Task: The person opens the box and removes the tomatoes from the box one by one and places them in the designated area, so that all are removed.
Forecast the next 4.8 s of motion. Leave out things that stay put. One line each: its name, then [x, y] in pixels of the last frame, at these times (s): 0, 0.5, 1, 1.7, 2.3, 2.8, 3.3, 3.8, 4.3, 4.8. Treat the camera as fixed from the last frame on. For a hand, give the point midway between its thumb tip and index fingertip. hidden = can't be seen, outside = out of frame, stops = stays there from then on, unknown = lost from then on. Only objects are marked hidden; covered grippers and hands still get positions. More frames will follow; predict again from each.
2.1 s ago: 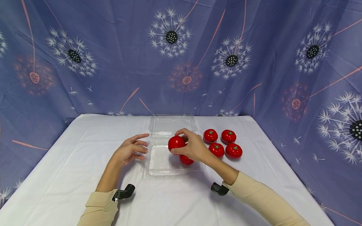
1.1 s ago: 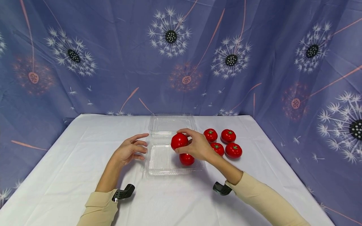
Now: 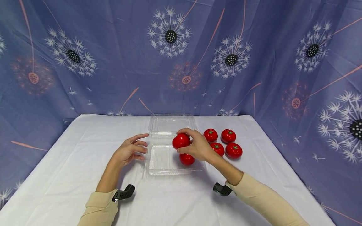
red tomato: [181, 142] [182, 142] [183, 141] [184, 141] [190, 140] [199, 139] [207, 145] [219, 160] [221, 166] [221, 168]
right hand: [177, 143] [177, 141] [179, 141] [182, 140] [185, 139] [195, 138] [205, 146] [217, 163] [219, 169] [220, 171]

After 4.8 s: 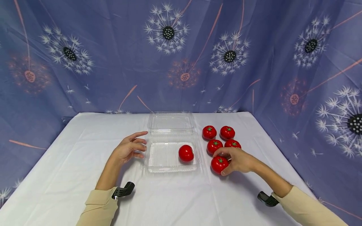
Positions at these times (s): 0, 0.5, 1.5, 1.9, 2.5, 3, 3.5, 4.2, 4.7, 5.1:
red tomato: [186, 153] [186, 153] [186, 153] [186, 153] [186, 153] [186, 153] [185, 153] [183, 153] [179, 154] [177, 155]
right hand: [219, 168] [220, 166] [220, 158] [205, 149] [189, 151] [189, 154] [185, 154] [184, 154] [177, 156] [174, 157]

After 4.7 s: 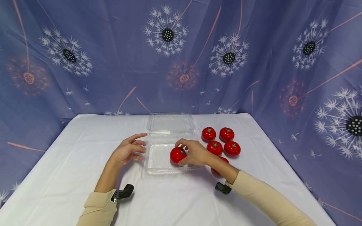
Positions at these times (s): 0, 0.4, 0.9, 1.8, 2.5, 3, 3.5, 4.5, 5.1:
red tomato: [178, 156] [176, 156] [175, 157] [176, 153] [196, 140] [216, 138] [230, 142] [238, 159] [239, 163]
right hand: [176, 158] [174, 159] [172, 159] [173, 155] [193, 140] [214, 138] [228, 143] [237, 162] [237, 166]

